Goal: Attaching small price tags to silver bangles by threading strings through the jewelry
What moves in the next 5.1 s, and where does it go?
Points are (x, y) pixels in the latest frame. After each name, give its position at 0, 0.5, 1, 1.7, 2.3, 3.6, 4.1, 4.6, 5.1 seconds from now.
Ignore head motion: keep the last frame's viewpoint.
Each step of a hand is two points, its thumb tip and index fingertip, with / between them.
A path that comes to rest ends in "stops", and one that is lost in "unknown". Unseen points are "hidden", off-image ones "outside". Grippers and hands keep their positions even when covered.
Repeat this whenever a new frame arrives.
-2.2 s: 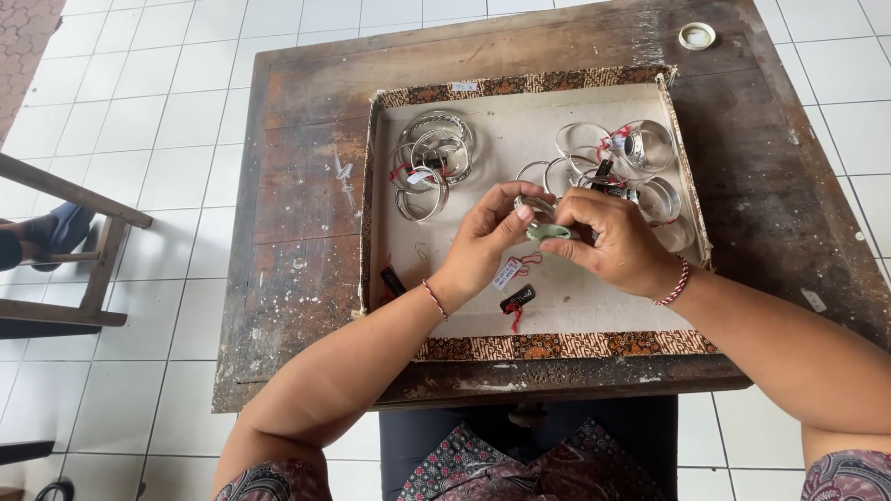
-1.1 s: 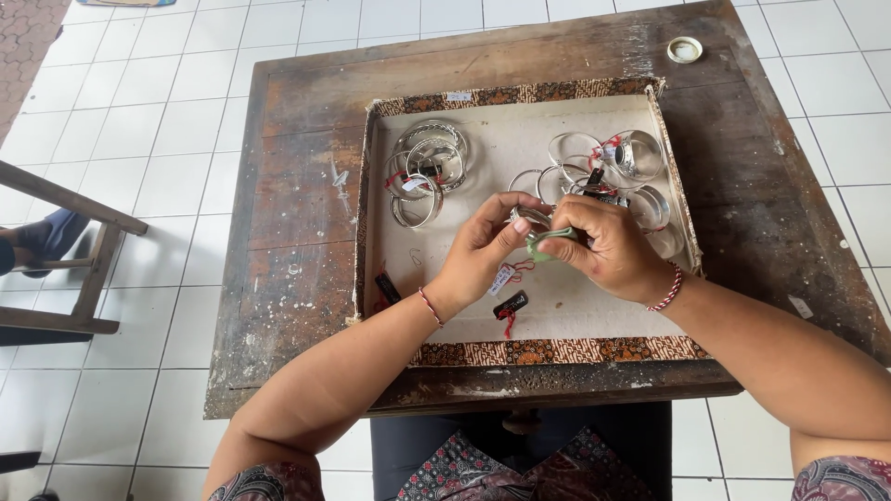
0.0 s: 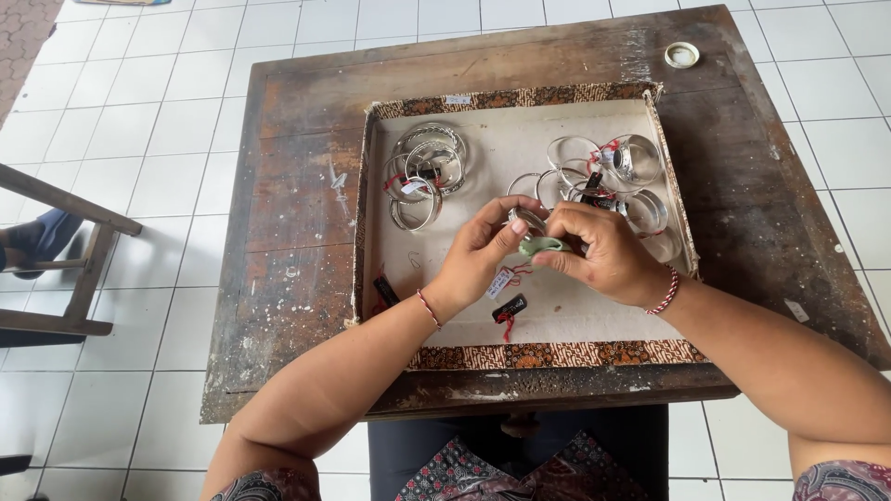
small green polishing cloth: (540, 246) (542, 250) (550, 251) (558, 259) (557, 219) (542, 232) (545, 235) (542, 244) (539, 252)
left hand: (522, 220)/(535, 201) (521, 222)/(534, 204) (526, 219)/(539, 198) (533, 223)/(547, 206) (506, 208)/(530, 200) stops
right hand: (533, 253)/(556, 252) (533, 260)/(550, 251) (544, 230)/(564, 252) (544, 230)/(563, 252) (583, 198)/(561, 203) (563, 213)/(557, 204) (547, 225)/(547, 212) (547, 228)/(538, 233) (543, 238)/(536, 243)

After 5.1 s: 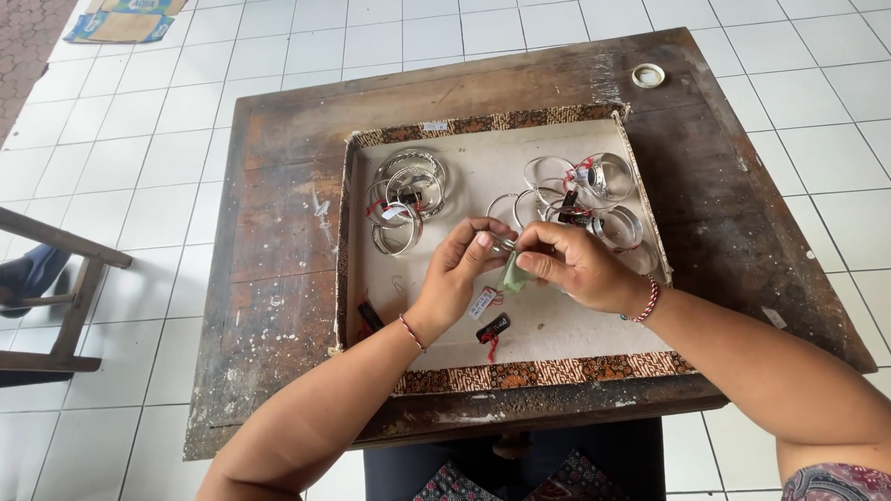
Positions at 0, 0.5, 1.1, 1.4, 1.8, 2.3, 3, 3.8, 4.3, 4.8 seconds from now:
small green polishing cloth: (517, 273) (521, 275) (527, 272) (516, 268) (513, 282) (527, 277) (517, 279) (517, 282) (518, 288) (523, 291)
left hand: (486, 232)/(505, 227) (486, 235)/(507, 233) (485, 233)/(505, 233) (488, 236)/(504, 230) (486, 236)/(512, 224) (497, 238)/(521, 229) (495, 239)/(516, 228) (498, 242)/(514, 234) (505, 252)/(517, 234) (502, 249)/(520, 233)
right hand: (518, 259)/(513, 263) (520, 259)/(523, 265) (519, 257)/(523, 258) (515, 259)/(523, 260) (513, 266)/(520, 270) (508, 260)/(525, 274) (514, 271)/(523, 267) (511, 272)/(526, 272) (507, 278)/(527, 278) (513, 275)/(535, 279)

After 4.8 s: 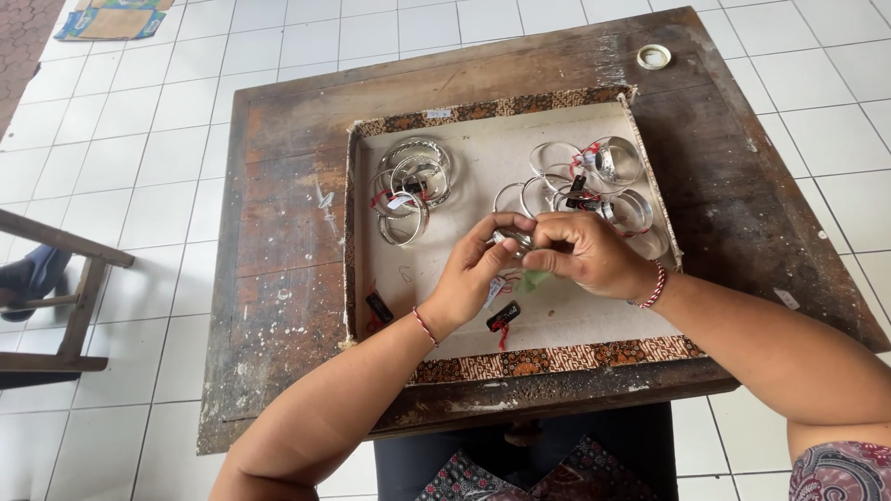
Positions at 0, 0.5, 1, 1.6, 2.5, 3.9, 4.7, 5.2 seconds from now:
small green polishing cloth: (533, 277) (533, 275) (534, 272) (529, 271) (537, 248) (526, 272) stops
right hand: (523, 261)/(545, 264) (520, 253)/(547, 263) (523, 247)/(548, 261) (525, 243)/(542, 265) (556, 212)/(529, 232) (531, 254)/(533, 263) (523, 264)/(542, 265) (526, 267)/(549, 271)

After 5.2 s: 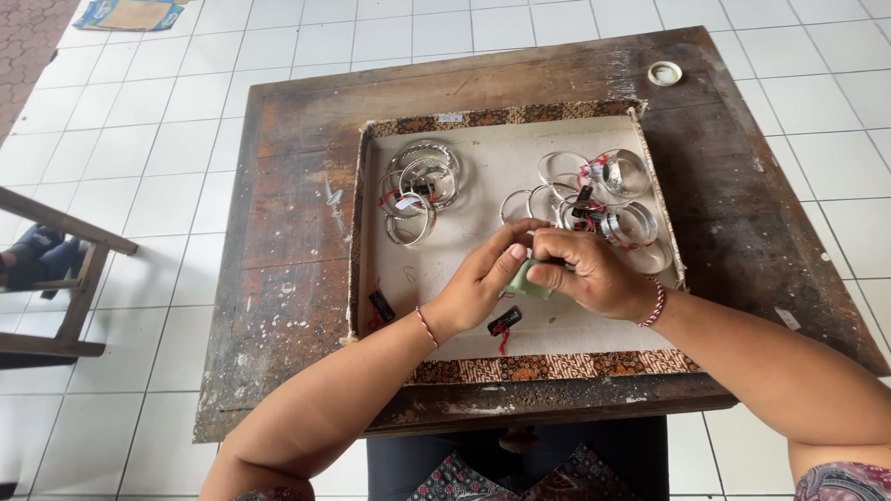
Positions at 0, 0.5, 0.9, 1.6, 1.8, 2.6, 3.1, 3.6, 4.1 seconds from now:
small green polishing cloth: (528, 280) (534, 271) (523, 280) (533, 266) (520, 263) (533, 259) (517, 262) (517, 256) (517, 277)
left hand: (525, 242)/(548, 220) (515, 241)/(538, 207) (513, 236)/(536, 218) (525, 239)/(542, 233) (513, 234)/(534, 232) (521, 236)/(540, 229) (517, 229)/(537, 227) (512, 229)/(533, 220) (504, 229)/(526, 219)
right hand: (528, 273)/(550, 278) (531, 257)/(542, 271) (526, 272)/(535, 273) (523, 272)/(545, 267) (526, 263)/(528, 255) (524, 263)/(541, 254) (523, 264)/(533, 244) (524, 263)/(535, 240) (526, 259)/(524, 265)

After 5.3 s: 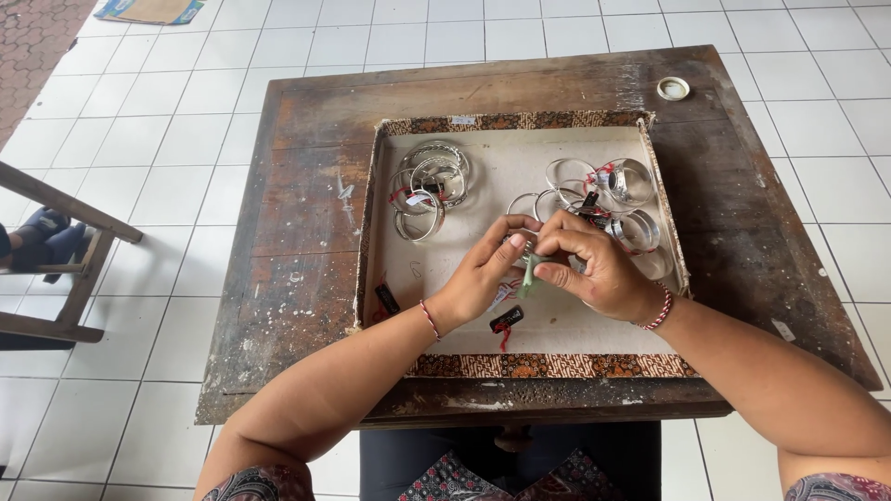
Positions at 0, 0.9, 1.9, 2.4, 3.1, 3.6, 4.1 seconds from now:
right hand: (532, 265)/(537, 269) (531, 272)/(549, 279) (538, 262)/(549, 274) (536, 266)/(550, 273) (536, 268)/(545, 274) (534, 275)/(541, 271) (530, 287)/(543, 280)

